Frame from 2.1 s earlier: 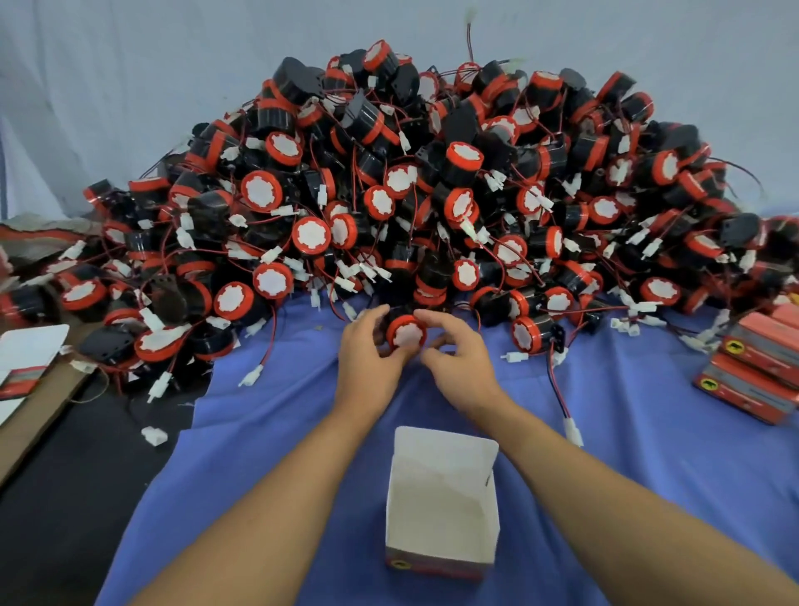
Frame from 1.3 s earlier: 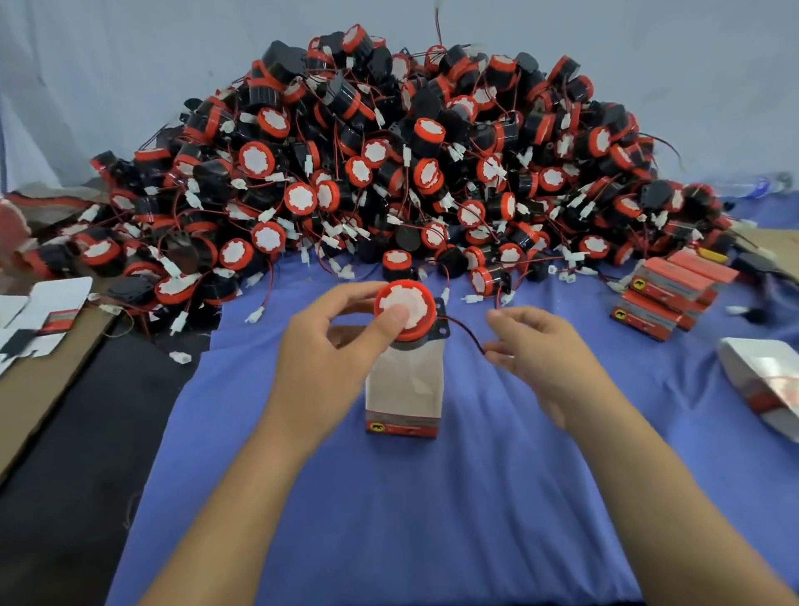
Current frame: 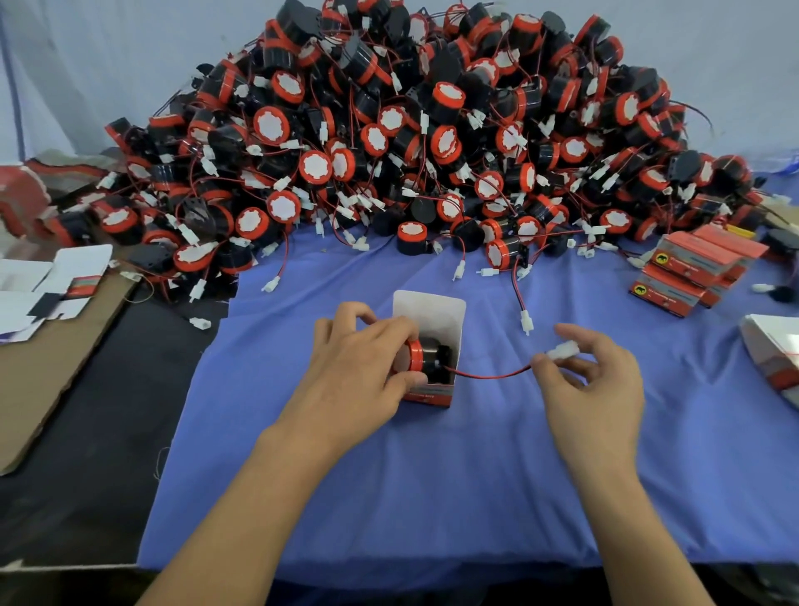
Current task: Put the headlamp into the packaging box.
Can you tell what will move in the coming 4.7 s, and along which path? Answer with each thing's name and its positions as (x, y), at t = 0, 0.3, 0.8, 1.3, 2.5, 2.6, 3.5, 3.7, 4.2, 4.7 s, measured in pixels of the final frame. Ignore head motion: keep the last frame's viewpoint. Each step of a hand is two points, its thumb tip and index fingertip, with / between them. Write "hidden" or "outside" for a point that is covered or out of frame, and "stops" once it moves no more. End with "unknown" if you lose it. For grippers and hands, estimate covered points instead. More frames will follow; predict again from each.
red and black headlamp: (424, 360) (438, 361) (433, 364) (419, 371) (411, 365) (418, 370) (410, 367) (406, 364) (421, 371) (420, 379)
left hand: (424, 372)/(411, 349) (434, 366)/(429, 347) (436, 373)/(437, 373) (412, 366)/(396, 371) unknown
right hand: (542, 357)/(555, 327) (552, 331)/(581, 301) (465, 327)/(465, 301) (447, 323)/(438, 312) (422, 325)/(408, 320) (440, 320)/(426, 316) (417, 362)/(402, 362) (418, 362)/(407, 347) (422, 365)/(397, 370) (425, 376)/(403, 371)

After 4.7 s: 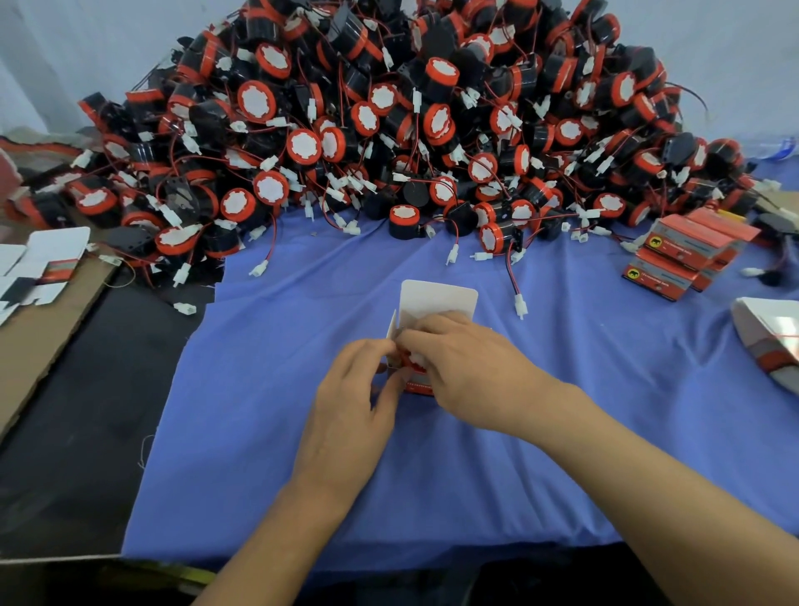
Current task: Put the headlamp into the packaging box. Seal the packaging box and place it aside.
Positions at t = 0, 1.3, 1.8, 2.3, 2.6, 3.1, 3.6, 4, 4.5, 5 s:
red and black headlamp: (413, 362) (439, 359) (439, 359) (439, 359) hidden hidden hidden hidden hidden hidden
red and white packaging box: (422, 362) (443, 359) (441, 362) (443, 373) (440, 367) (439, 367) (438, 364) (438, 364) (436, 363) (460, 345)
left hand: (399, 372)/(402, 353) (407, 374)/(403, 339) (416, 372)/(424, 363) (414, 374)/(401, 316) (403, 377)/(418, 354) (407, 376)/(417, 346) (402, 371)/(411, 349) (406, 371)/(413, 352) (409, 375)/(403, 365) (428, 363)/(414, 349)
right hand: (419, 360)/(396, 355) (526, 328)/(522, 324) (467, 354)/(456, 346) (471, 357)/(465, 342) (481, 371)/(452, 353) (457, 369)/(447, 337) (458, 364)/(453, 336) (456, 368)/(452, 345) (457, 380)/(453, 354) (463, 368)/(470, 331)

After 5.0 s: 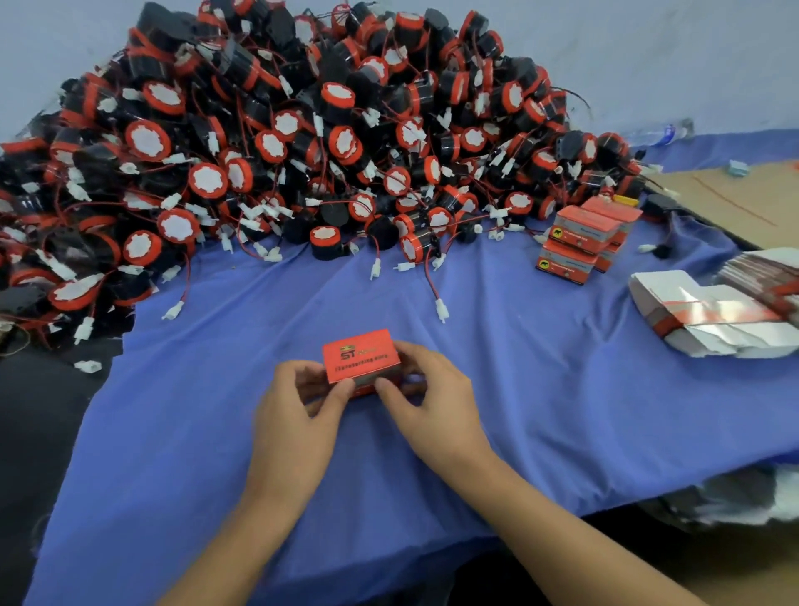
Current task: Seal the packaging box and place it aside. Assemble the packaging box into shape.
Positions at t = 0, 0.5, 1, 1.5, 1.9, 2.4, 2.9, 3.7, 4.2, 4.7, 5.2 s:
red and white packaging box: (362, 362) (539, 246) (569, 259) stops
red and white packaging box: (714, 311) (714, 311) (714, 311) (735, 309) (720, 313) (721, 312) (705, 316) (628, 299) (411, 322) (320, 351) (331, 340)
left hand: (348, 382)/(329, 371) (509, 275)/(520, 228) (557, 292)/(562, 258) (628, 281)/(647, 267) (686, 340)/(689, 335) (707, 331)/(694, 316) (683, 329)/(643, 315) (573, 301)/(598, 294) (361, 334)/(355, 333) (256, 383)/(283, 341) (285, 386)/(280, 333)
right hand: (383, 381)/(384, 344) (553, 282)/(563, 235) (566, 296)/(569, 259) (652, 289)/(661, 263) (708, 346)/(727, 336) (729, 337)/(759, 325) (725, 350)/(768, 326) (753, 333)/(773, 304) (469, 340)/(458, 289) (394, 374)/(356, 329) (388, 373)/(367, 316)

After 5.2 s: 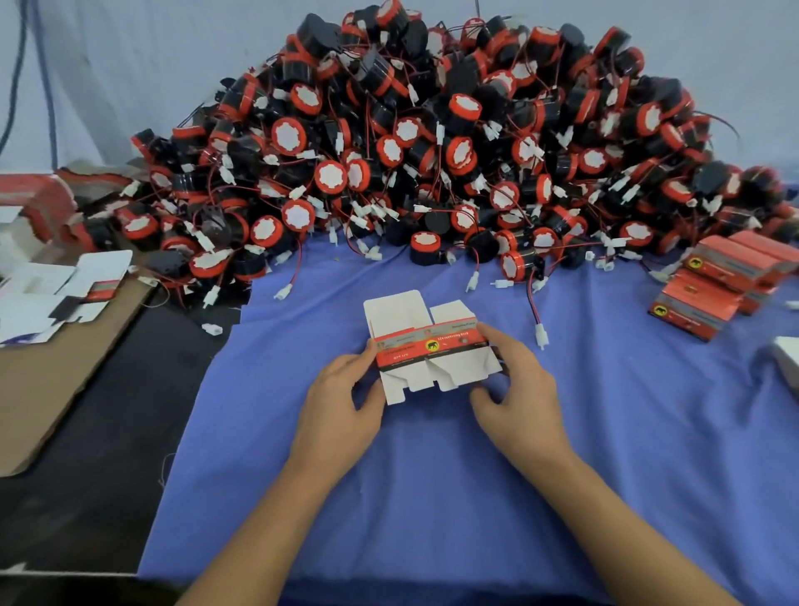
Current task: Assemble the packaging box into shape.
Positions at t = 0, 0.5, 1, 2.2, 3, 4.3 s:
red and white packaging box: (431, 346) (430, 355) (438, 353) (451, 361) (462, 352) (457, 378)
left hand: (379, 383)/(383, 331) (405, 381)/(402, 356) (415, 381)/(403, 382) (425, 381)/(384, 322) (434, 360)/(419, 330) (448, 368)/(462, 344)
right hand: (482, 391)/(472, 329) (461, 394)/(462, 328) (465, 382)/(489, 319) (493, 358)/(496, 330) (490, 351)/(502, 325) (479, 385)/(466, 351)

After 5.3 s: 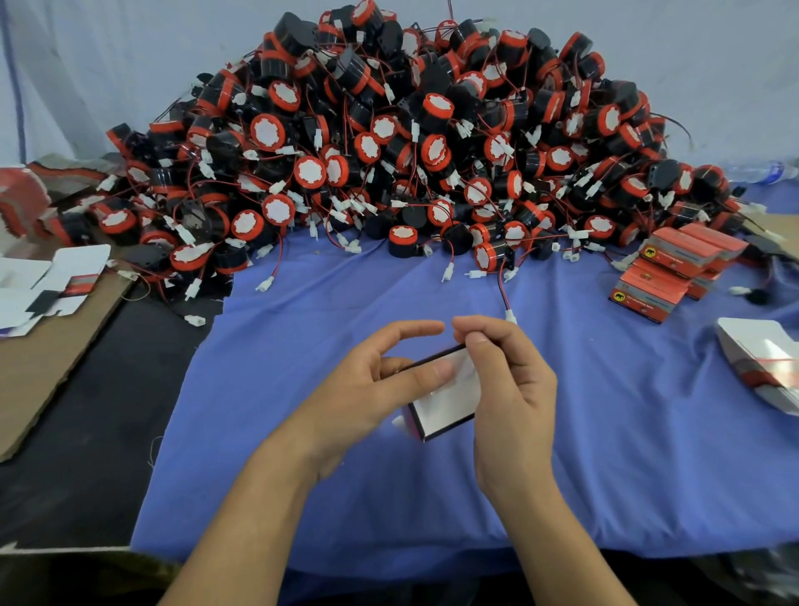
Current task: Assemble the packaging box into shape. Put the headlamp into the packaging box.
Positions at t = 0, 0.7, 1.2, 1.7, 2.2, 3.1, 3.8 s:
red and white packaging box: (442, 392) (419, 365) (412, 378) (414, 381) (415, 379) (424, 409) (424, 409)
left hand: (452, 366)/(450, 327) (441, 462)/(453, 310) (403, 395)/(383, 338) (401, 392)/(389, 349) (416, 423)/(392, 348) (399, 246)/(383, 217) (411, 259)/(405, 242)
right hand: (475, 337)/(454, 331) (458, 377)/(449, 336) (441, 413)/(433, 356) (432, 398)/(434, 359) (430, 404)/(433, 354) (417, 257)/(427, 216) (419, 268)/(407, 230)

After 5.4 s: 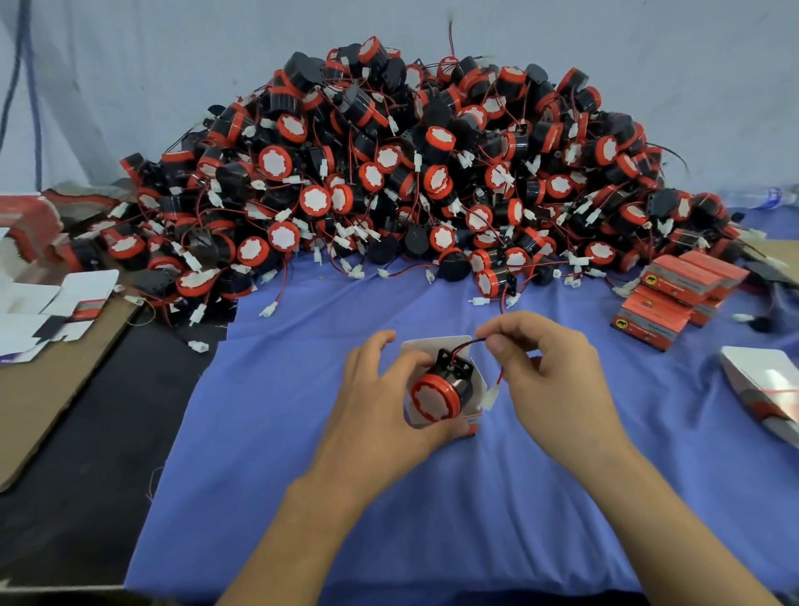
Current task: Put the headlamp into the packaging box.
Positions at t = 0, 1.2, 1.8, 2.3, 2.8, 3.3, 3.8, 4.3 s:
red and white packaging box: (449, 397) (449, 397) (449, 397) (433, 393) (430, 389) (428, 393) (419, 391) (421, 393)
red and black headlamp: (441, 391) (430, 386) (425, 373) (434, 387) (431, 390) (425, 390) (417, 388) (417, 390)
left hand: (481, 434)/(445, 365) (451, 404)/(429, 364) (433, 383)/(422, 349) (422, 381)/(425, 394) (427, 377)/(425, 375) (428, 379)/(411, 384) (429, 379)/(399, 363) (430, 378)/(394, 350)
right hand: (494, 336)/(477, 341) (489, 366)/(471, 375) (473, 364)/(457, 366) (470, 377)/(452, 379) (476, 439)/(453, 423) (441, 366)/(446, 360) (433, 364)/(416, 351) (424, 374)/(407, 357)

